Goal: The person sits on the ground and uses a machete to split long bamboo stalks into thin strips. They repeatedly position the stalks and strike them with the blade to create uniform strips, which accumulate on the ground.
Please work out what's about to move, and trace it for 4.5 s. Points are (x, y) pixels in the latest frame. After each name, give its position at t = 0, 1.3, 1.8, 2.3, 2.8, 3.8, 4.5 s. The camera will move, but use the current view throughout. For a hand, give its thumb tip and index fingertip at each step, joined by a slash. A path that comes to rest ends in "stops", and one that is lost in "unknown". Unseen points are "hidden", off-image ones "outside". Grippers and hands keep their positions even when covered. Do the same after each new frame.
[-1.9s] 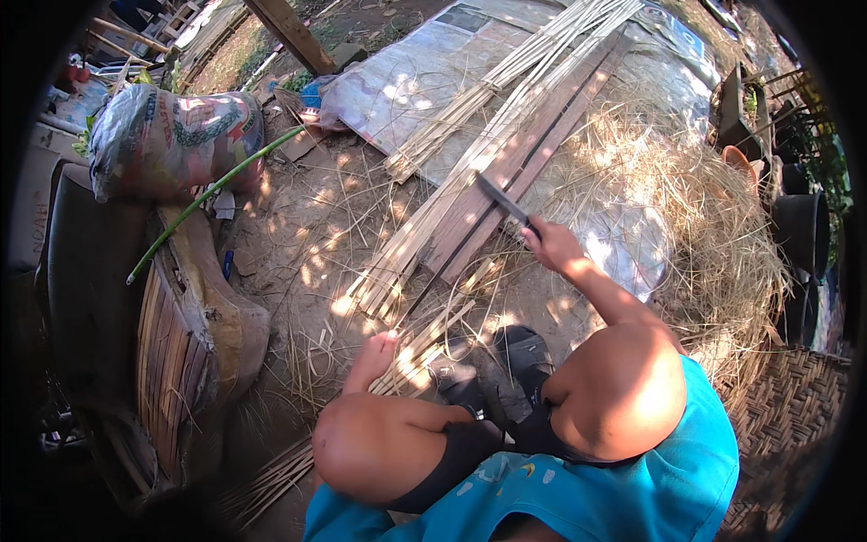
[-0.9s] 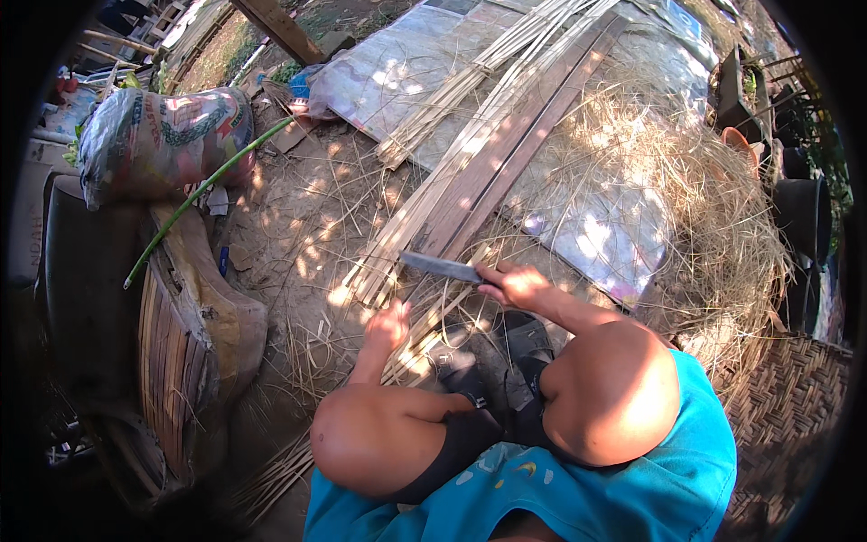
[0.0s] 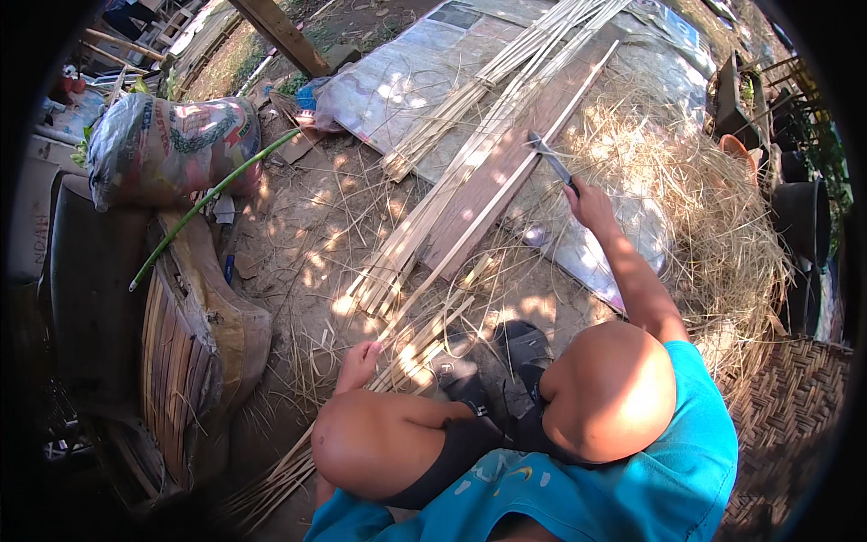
machete: (557, 165) (555, 152) (540, 178) (505, 187) (576, 136) (451, 279) (558, 161)
thin bamboo strip: (500, 194) (477, 220) (507, 194) (485, 190) (485, 198) (489, 195) (477, 231)
left hand: (382, 342)/(382, 350) (372, 356)/(371, 369) (402, 323)/(395, 326) (389, 341)/(389, 359) (394, 335)/(394, 348) (409, 315)/(407, 330) (374, 361)/(375, 370)
right hand: (552, 201)/(560, 196) (559, 183)/(566, 180) (546, 213)/(551, 209) (519, 216)/(524, 202) (580, 163)/(588, 166) (495, 281)/(494, 263) (563, 191)/(572, 187)

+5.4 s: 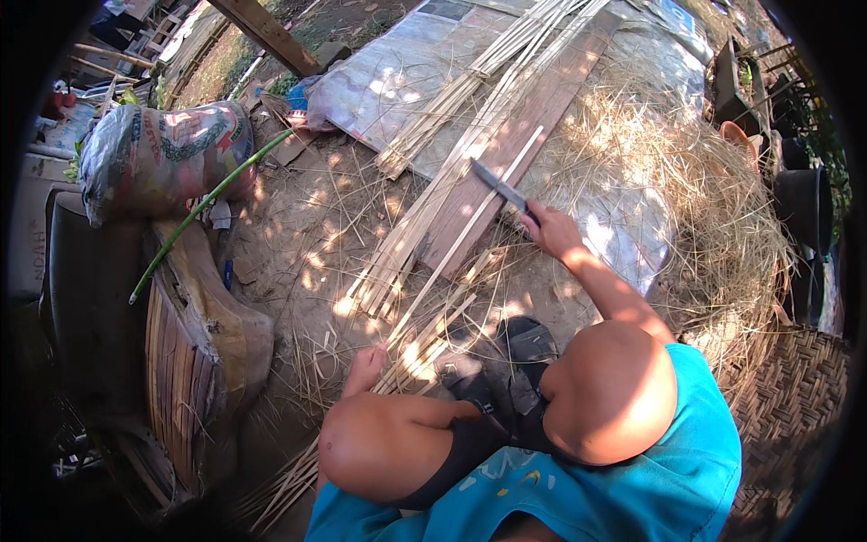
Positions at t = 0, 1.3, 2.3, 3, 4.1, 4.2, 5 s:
machete: (505, 191) (452, 261) (543, 167) (515, 214) (494, 193) (495, 189) (480, 190)
left hand: (387, 340)/(389, 356) (417, 316)/(418, 326) (394, 336)/(391, 346) (389, 212)/(389, 205) (521, 152)/(515, 160) (529, 149)/(524, 158) (522, 145)/(516, 152)
right hand: (523, 226)/(529, 215) (501, 262)/(504, 247) (542, 201)/(550, 193) (524, 240)/(531, 226) (512, 253)/(512, 254) (518, 237)/(522, 240) (500, 259)/(496, 260)

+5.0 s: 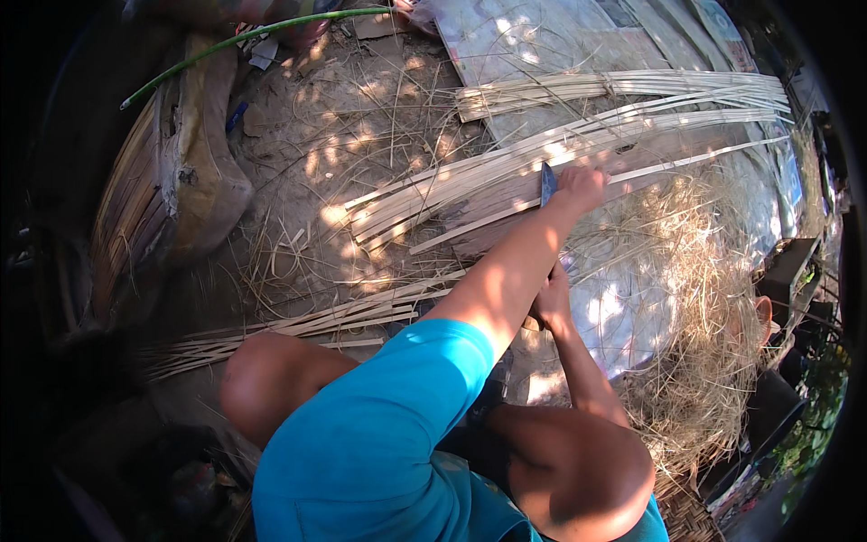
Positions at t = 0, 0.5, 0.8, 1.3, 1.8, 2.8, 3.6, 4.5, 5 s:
machete: (547, 194) (458, 262) (444, 272) (518, 249) (581, 229) (643, 214) (485, 241) (606, 206) (606, 229)
thin bamboo strip: (614, 179) (622, 175) (625, 176) (626, 181) (636, 195) (613, 203) (572, 189) (585, 192) (608, 197)
left hand: (610, 181)/(598, 181) (622, 181)/(606, 178) (618, 182)/(604, 181) (555, 180)/(550, 163) (444, 252)/(440, 266) (397, 266)/(387, 265) (368, 286)/(358, 286) (339, 273)/(332, 289) (389, 271)/(385, 277)
right hand: (522, 270)/(515, 267) (477, 317)/(479, 296) (474, 315)/(475, 304) (510, 276)/(505, 277) (572, 271)/(588, 262) (635, 242)/(639, 245) (504, 284)/(512, 269) (606, 239)/(613, 236) (603, 262)/(609, 258)

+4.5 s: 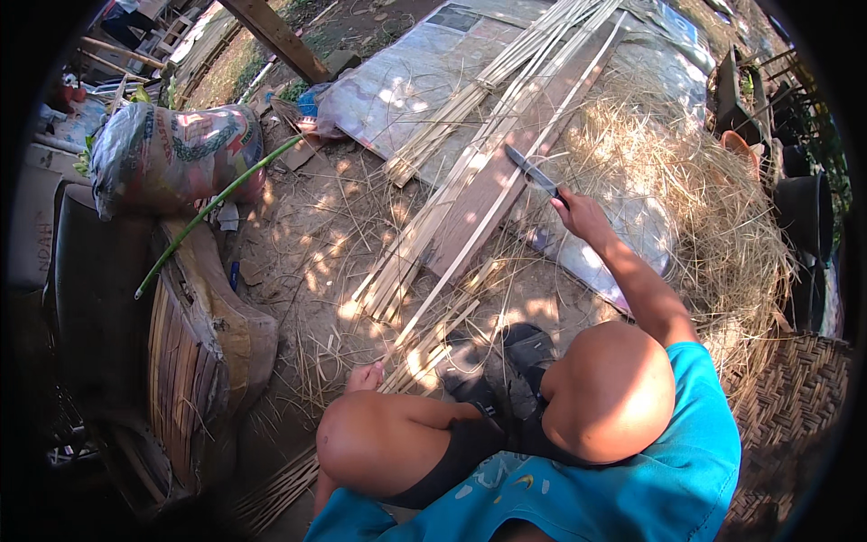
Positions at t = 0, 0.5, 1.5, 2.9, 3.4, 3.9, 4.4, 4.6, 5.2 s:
machete: (536, 176) (547, 192) (529, 182) (530, 196) (543, 183) (544, 173) (511, 203) (601, 136) (582, 152)
thin bamboo strip: (513, 179) (528, 169) (498, 194) (519, 188) (492, 208) (501, 192) (497, 204) (480, 223) (503, 207)
left hand: (377, 356)/(379, 372) (413, 331)/(413, 339) (380, 377)/(378, 388) (404, 322)/(406, 339) (386, 353)/(384, 363) (410, 323)/(407, 325) (401, 345)/(398, 353) (382, 373)/(376, 377) (406, 330)/(404, 340)
right hand: (553, 200)/(559, 194) (562, 217)/(567, 212) (547, 206)/(552, 201) (545, 221)/(549, 209) (559, 207)/(563, 203) (557, 196)/(562, 197) (536, 225)/(539, 216) (601, 158)/(608, 161) (587, 174)/(592, 174)

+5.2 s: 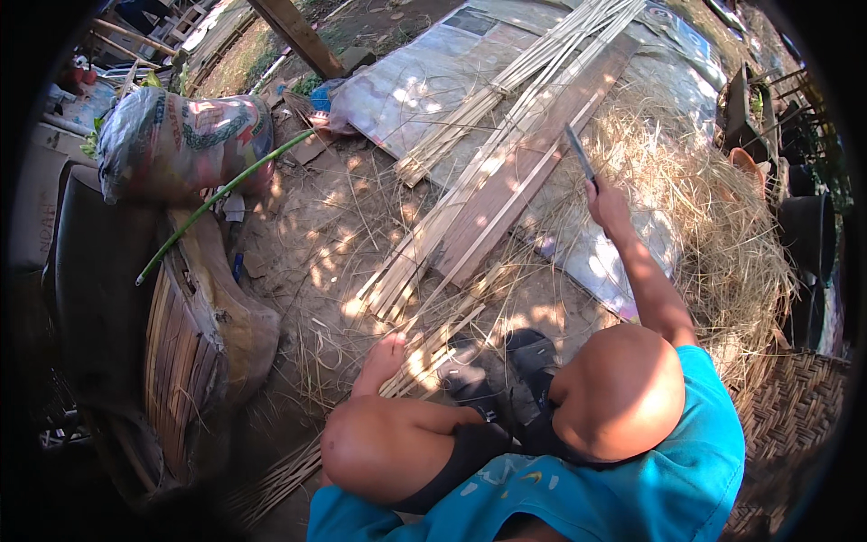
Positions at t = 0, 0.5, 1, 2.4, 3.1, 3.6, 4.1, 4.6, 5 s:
machete: (583, 159) (482, 235) (565, 170) (442, 308) (557, 177) (553, 203) (510, 239) (524, 257) (510, 262)
thin bamboo strip: (503, 213) (488, 225) (472, 250) (452, 256) (441, 290) (367, 393) hidden hidden hidden
left hand: (402, 335)/(399, 345) (407, 325)/(406, 344) (388, 344)/(387, 355) (412, 316)/(402, 324) (402, 338)/(403, 356) (366, 396)/(369, 399) (320, 471)/(315, 452) unknown
right hand: (587, 181)/(592, 181) (507, 258)/(509, 244) (573, 191)/(580, 191) (487, 302)/(484, 282) (567, 196)/(575, 198) (563, 222)/(568, 216) (528, 262)/(531, 253) (532, 286)/(542, 269) (529, 296)/(537, 279)

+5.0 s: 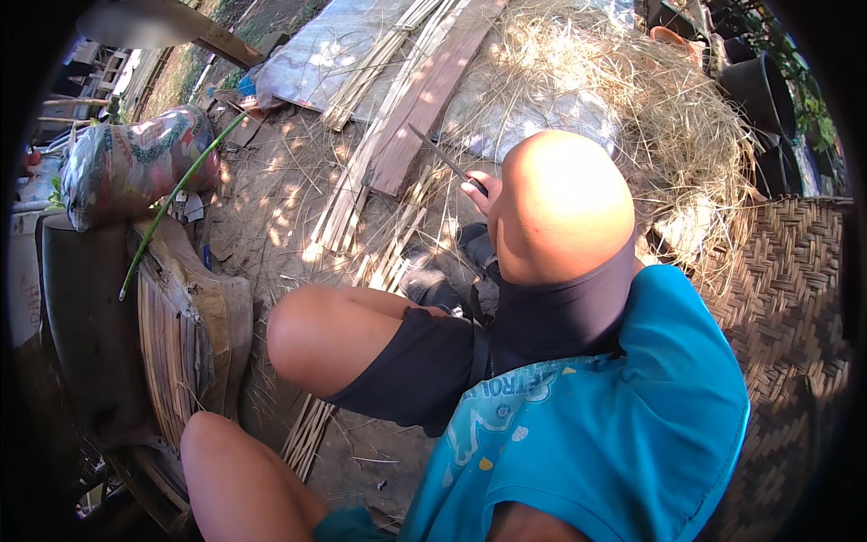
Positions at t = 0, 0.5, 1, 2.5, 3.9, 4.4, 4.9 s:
machete: (448, 161) (456, 163) (452, 163) (448, 156) (442, 178) (416, 169) (418, 120)
thin bamboo strip: hidden hidden hidden hidden (342, 11) (462, 73) (459, 65)
left hand: outside outside outside (372, 116)/(373, 121) (321, 50)/(310, 52) (455, 82)/(454, 88) (460, 69)/(456, 80)
right hand: (474, 188)/(481, 173) (482, 193)/(488, 179) (479, 193)/(485, 179) (462, 187)/(463, 181) (458, 213)/(465, 198) (461, 198)/(457, 198) (444, 159)/(440, 163)

